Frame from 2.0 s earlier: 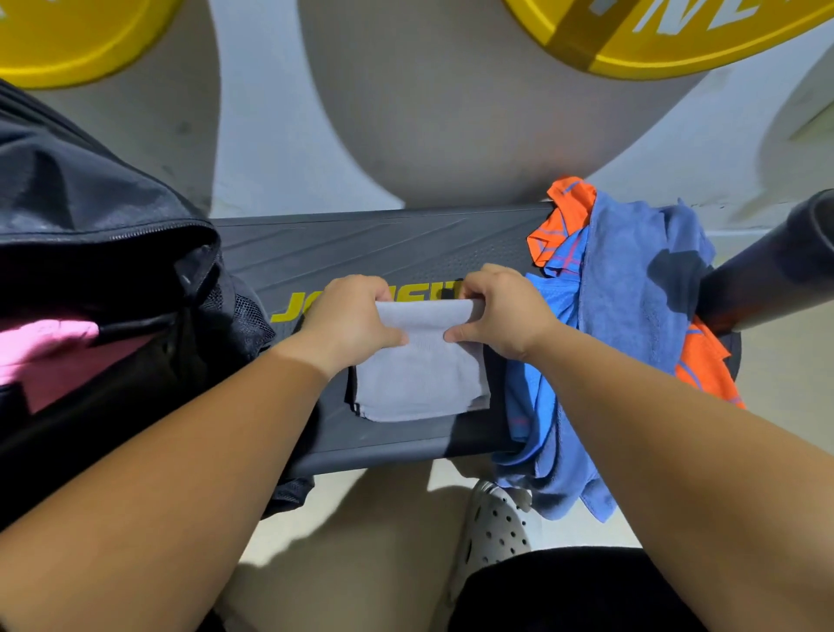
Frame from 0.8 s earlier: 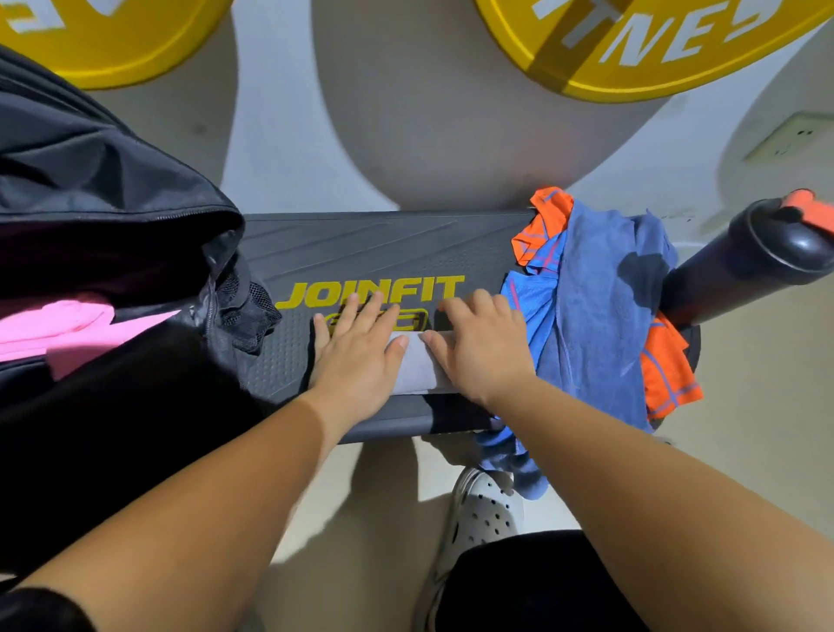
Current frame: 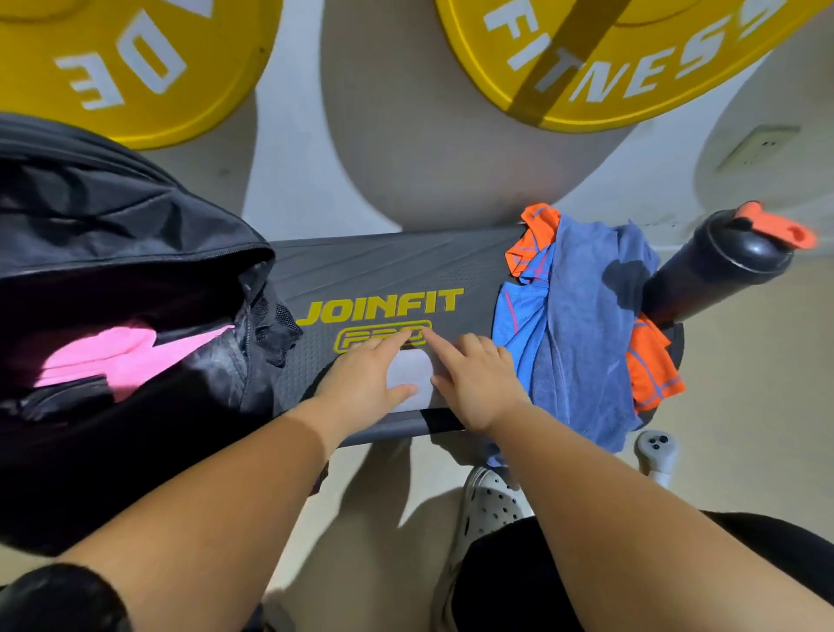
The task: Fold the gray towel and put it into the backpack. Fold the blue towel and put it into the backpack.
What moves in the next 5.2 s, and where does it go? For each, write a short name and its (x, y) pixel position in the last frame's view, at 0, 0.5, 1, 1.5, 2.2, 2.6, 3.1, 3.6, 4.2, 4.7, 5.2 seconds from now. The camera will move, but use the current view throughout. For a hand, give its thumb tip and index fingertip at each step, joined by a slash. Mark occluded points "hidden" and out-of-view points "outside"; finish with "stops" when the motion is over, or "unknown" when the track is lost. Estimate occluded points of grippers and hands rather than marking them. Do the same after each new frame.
gray towel: (414, 379) (387, 339) (253, 340) (156, 358) (182, 342) (160, 341) (153, 334) (110, 335) stops
blue towel: (589, 326) (589, 326) (589, 326) (589, 326) (589, 326) (589, 326) (589, 326) (589, 326) (589, 326) (632, 311) (628, 334)
black backpack: (130, 326) (130, 326) (130, 326) (186, 342) (176, 328) (173, 335) (171, 340) (133, 326) stops
left hand: (415, 383)/(409, 327) (353, 353)/(351, 302) (84, 365)/(78, 327) outside (35, 340)/(73, 319) (127, 363)/(153, 336) (104, 337)/(137, 332) (269, 333)/(275, 313) (544, 356)/(534, 329) (578, 373)/(561, 349) (541, 332)/(541, 308)
right hand: (435, 372)/(428, 326) (410, 335)/(401, 307) (181, 321)/(156, 301) outside (62, 134)/outside (82, 159)/outside (100, 168)/outside (372, 248)/(327, 228) (584, 339)/(593, 315) (590, 338)/(591, 339) (602, 331)/(593, 333)

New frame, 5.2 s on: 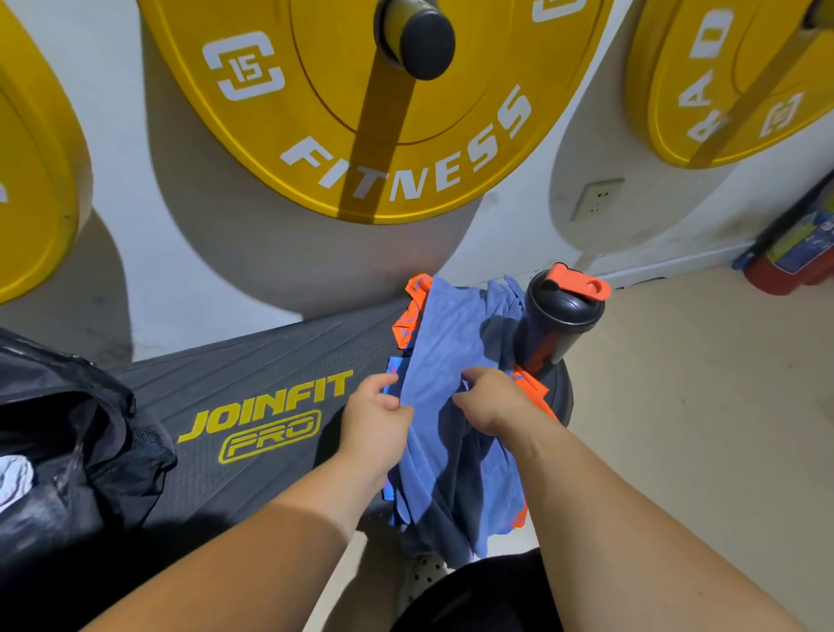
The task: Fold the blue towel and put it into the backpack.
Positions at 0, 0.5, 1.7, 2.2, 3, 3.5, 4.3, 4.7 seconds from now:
blue towel: (450, 410) (416, 445) outside outside (329, 437) (333, 403) (319, 418) (305, 443)
left hand: (406, 409)/(403, 386) (358, 380)/(364, 386) (36, 440)/(49, 453) (106, 536)/(100, 558) (264, 342)/(269, 352) (300, 352)/(290, 329) (251, 508)/(228, 470) (224, 446)/(225, 449)
right hand: (465, 397)/(459, 399) (404, 354)/(392, 329) (384, 464)/(399, 470) (503, 459)/(517, 473) (459, 308)/(452, 321) (405, 337)/(417, 313) (333, 455)/(333, 403) (275, 429)/(259, 406)

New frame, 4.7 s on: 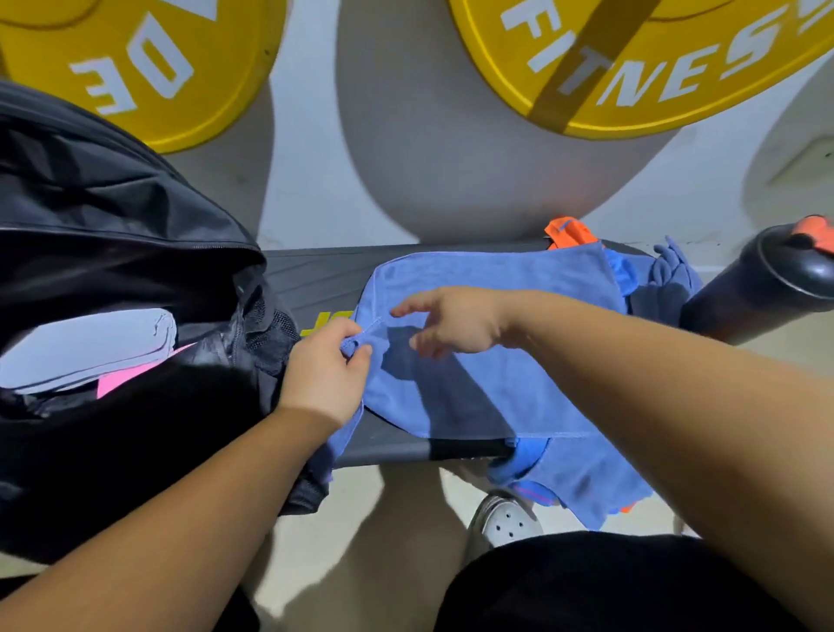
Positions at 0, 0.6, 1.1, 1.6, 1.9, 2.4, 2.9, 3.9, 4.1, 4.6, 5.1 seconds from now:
blue towel: (482, 358) (473, 357) (466, 361) (441, 359) (422, 347) (508, 347) (494, 329) (506, 342) (504, 345) (503, 345) (503, 352)
left hand: (359, 347)/(360, 350) (382, 394)/(359, 362) (338, 382)/(331, 392) (291, 337)/(306, 344) (255, 366)/(287, 346) (481, 355)/(499, 322) (518, 385)/(535, 356) (389, 415)/(392, 395) (389, 413)/(389, 414) (377, 423)/(380, 422) (397, 437)/(384, 445)
right hand: (415, 342)/(395, 316) (416, 315)/(389, 282) (442, 287)/(408, 249) (417, 261)/(387, 214) (353, 228)/(325, 171) (511, 243)/(480, 213) (533, 259)/(515, 224) (508, 421)/(498, 405) (510, 430)/(507, 413) (556, 420)/(539, 412) (563, 440)/(559, 438)

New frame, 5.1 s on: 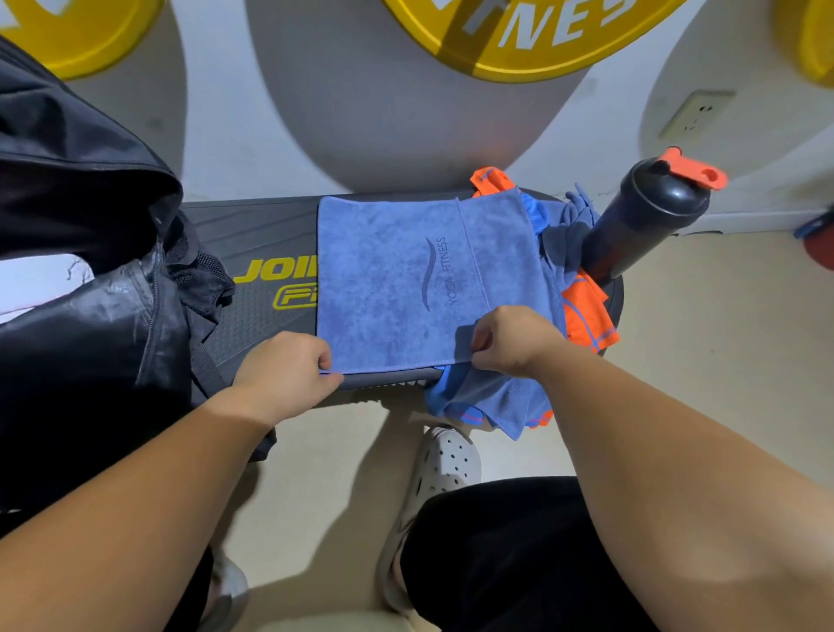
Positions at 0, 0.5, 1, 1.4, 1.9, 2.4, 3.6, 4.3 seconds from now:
blue towel: (427, 283) (423, 281) (423, 282) (421, 276) (446, 281) (454, 279) (452, 300) (448, 284)
left hand: (334, 367)/(322, 374) (473, 333)/(467, 331) (500, 360)/(478, 325) (476, 336)/(477, 339) (532, 332)/(531, 336) (551, 338)/(549, 338) (366, 212)/(362, 205) (355, 178)/(353, 165)
right hand: (483, 356)/(480, 356) (480, 251)/(467, 243) (474, 234)/(450, 219) (475, 232)/(456, 210) (532, 230)/(507, 219) (541, 227)/(526, 224) (504, 200)/(504, 198) (520, 175)/(522, 154)

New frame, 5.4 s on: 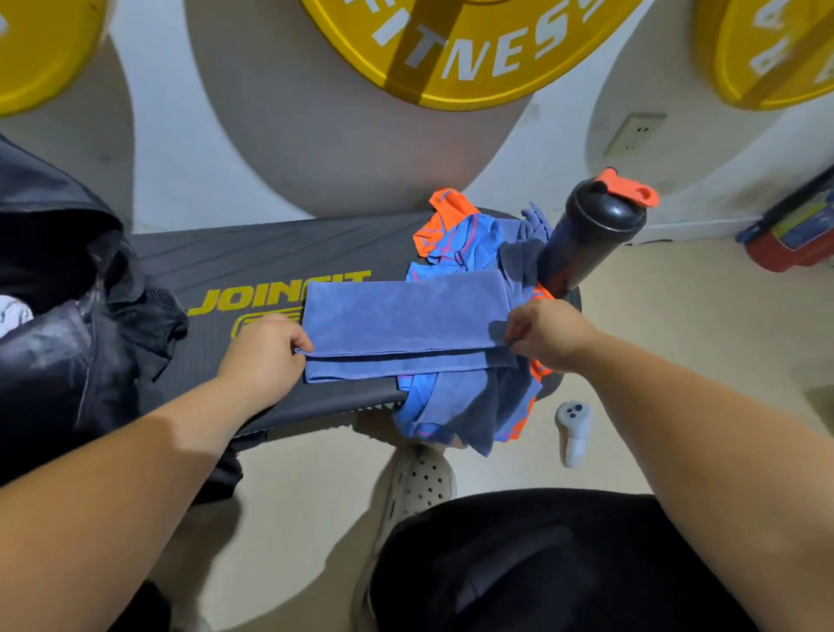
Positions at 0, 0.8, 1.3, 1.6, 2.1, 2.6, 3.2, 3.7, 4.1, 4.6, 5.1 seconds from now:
blue towel: (407, 324) (408, 331) (400, 330) (402, 331) (395, 331) (393, 328) (337, 327) (399, 319) (412, 317) (408, 320) (388, 325)
left hand: (294, 355)/(307, 353) (323, 350)/(312, 364) (373, 338)/(347, 292) (380, 342)/(346, 292) (350, 335)/(334, 294) (327, 333)/(321, 286) (258, 324)/(249, 272) (408, 312)/(400, 267) (421, 291)/(417, 268) (413, 336)/(380, 295) (378, 343)/(335, 309)
right hand: (520, 350)/(510, 347) (463, 318)/(498, 328) (408, 333)/(425, 287) (423, 333)/(447, 283) (382, 333)/(405, 290) (379, 331)/(408, 288) (310, 326)/(339, 290) (443, 306)/(450, 266) (447, 318)/(453, 275) (425, 329)/(429, 284) (388, 329)/(372, 290)

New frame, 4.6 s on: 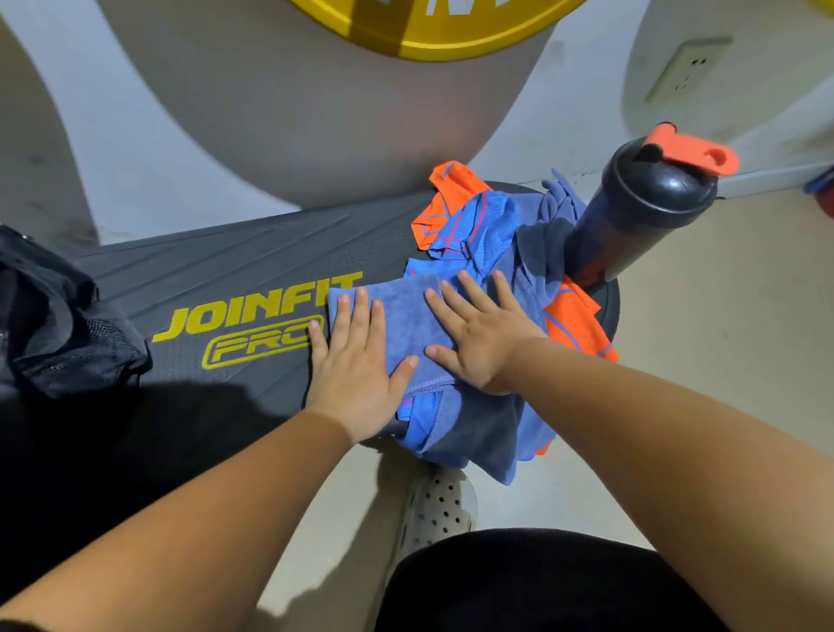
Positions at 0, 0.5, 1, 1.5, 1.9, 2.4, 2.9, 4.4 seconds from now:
blue towel: (407, 334) (382, 341) (387, 344) (321, 370) (321, 372) (315, 348) (322, 367) (218, 379)
left hand: (412, 354)/(372, 302) (372, 363)/(320, 323) (364, 365)/(331, 367) (306, 368)/(285, 311) (306, 382)/(283, 329) (293, 335)/(275, 323) (297, 363)/(296, 326) (213, 376)/(176, 291)
right hand: (426, 345)/(430, 286) (379, 352)/(361, 299) (377, 331)/(363, 303) (360, 337)/(390, 333) (338, 364)/(330, 283) (336, 335)/(345, 300) (330, 356)/(346, 316) (251, 369)/(236, 281)

